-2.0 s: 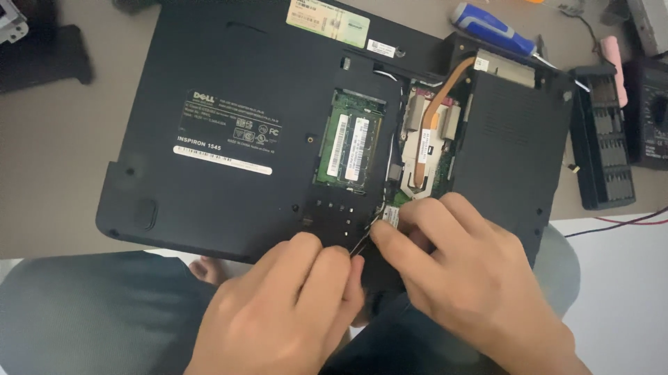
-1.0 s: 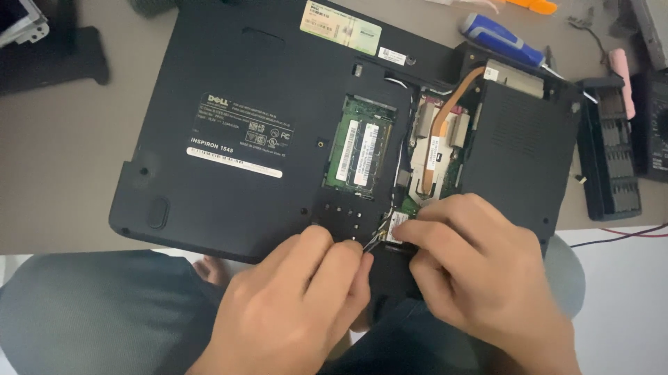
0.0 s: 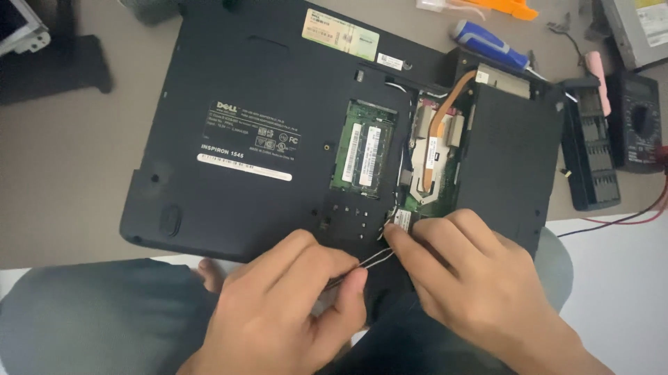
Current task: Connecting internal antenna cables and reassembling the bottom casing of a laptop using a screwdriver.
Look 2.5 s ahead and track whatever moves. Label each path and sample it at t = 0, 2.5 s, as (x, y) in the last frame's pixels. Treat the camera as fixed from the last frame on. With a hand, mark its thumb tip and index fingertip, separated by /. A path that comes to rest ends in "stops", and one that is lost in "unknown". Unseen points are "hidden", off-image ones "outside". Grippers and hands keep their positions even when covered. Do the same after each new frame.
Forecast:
left hand: (355, 265)/(348, 272) (389, 290)/(379, 301)
right hand: (407, 241)/(394, 232) outside

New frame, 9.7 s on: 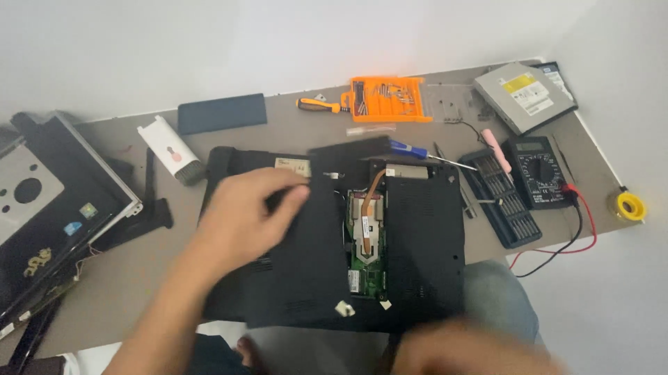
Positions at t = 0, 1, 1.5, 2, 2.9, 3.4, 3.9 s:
black laptop bottom cover panel: (303, 240) (174, 204) (205, 220) (244, 217) (335, 237) (381, 231) (379, 233)
left hand: (302, 192)/(304, 185) (170, 157)/(193, 189) (194, 162)/(206, 186) (229, 168)/(219, 199) (358, 185)/(339, 185) (366, 176)/(354, 178) (397, 288)/(368, 215)
right hand: outside (461, 118)/(464, 131) (454, 120)/(456, 125) (448, 121)/(453, 131) (431, 138)/(432, 154) (419, 159)/(427, 168) (413, 178)/(421, 166)

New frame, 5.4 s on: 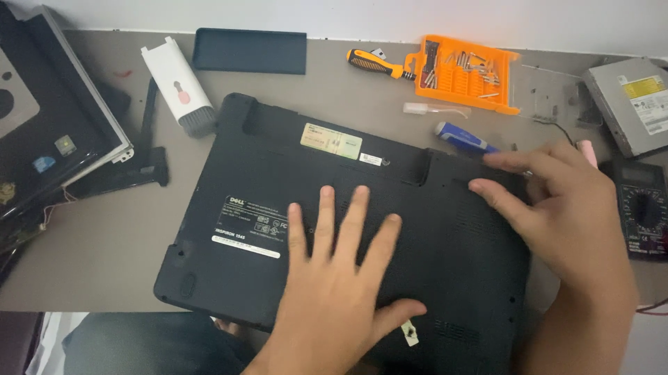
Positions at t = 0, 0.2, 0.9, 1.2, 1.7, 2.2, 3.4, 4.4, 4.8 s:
black Dell laptop: (350, 240) (347, 237) (339, 241) (338, 242) (361, 238) (369, 247) (366, 245) (382, 266) (388, 253)
left hand: (422, 311)/(397, 218) (410, 304)/(339, 205) (380, 300)/(300, 219) (374, 297)/(300, 220) (422, 335)/(419, 298) (423, 334)/(426, 299) (426, 312)/(438, 276) (431, 308)/(434, 284) (425, 304)/(426, 283)
right hand: (478, 187)/(491, 165) (477, 188)/(483, 158) (455, 184)/(475, 164) (452, 182)/(469, 164) (443, 188)/(477, 161) (447, 184)/(479, 164) (480, 215)/(450, 161) (441, 259)/(435, 179) (470, 230)/(470, 166)

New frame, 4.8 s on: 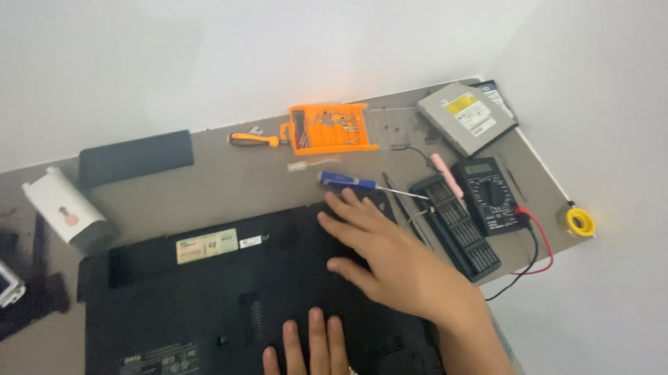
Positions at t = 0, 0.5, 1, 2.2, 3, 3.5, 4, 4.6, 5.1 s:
slim grey precision screwdriver: (406, 210) (406, 210) (406, 210) (474, 147) (482, 135) (440, 180) (375, 263) (373, 282) (424, 343)
left hand: (342, 337)/(334, 318) (339, 330)/(333, 309) (339, 327)/(334, 304) (366, 287)/(341, 251) (378, 309)/(354, 275) unknown
right hand: (330, 266)/(317, 214) (405, 212)/(390, 194) (443, 205)/(441, 214) (515, 148)/(489, 145) (515, 133)/(497, 130) (496, 172)/(476, 175) (404, 243)/(389, 250) (389, 270)/(374, 281) (434, 364)/(411, 336)

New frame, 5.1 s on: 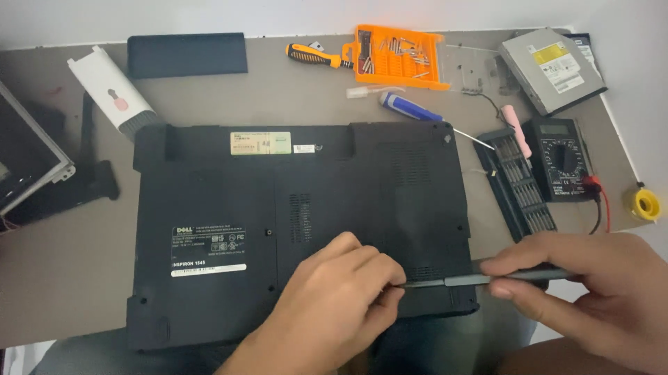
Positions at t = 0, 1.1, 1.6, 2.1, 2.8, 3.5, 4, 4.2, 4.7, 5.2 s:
slim grey precision screwdriver: (475, 279) (461, 299) (439, 299) (431, 298) (429, 299) (408, 305) (430, 301) (428, 296) (423, 309) (426, 302)
left hand: (392, 287)/(393, 293) (329, 297)/(321, 249) (315, 310)/(297, 244) (312, 308)/(295, 244) (309, 306)/(294, 244) (307, 304)/(290, 245) (308, 305)/(292, 243) (308, 304)/(291, 244) (307, 305)/(291, 245) (313, 311)/(297, 257)
right hand: (498, 294)/(474, 266) (460, 325)/(447, 298) (443, 336)/(436, 288) (436, 331)/(444, 289) (441, 331)/(453, 303) (407, 338)/(403, 284) (444, 328)/(449, 300) (437, 333)/(464, 307) (434, 334)/(448, 316) (426, 333)/(466, 317)

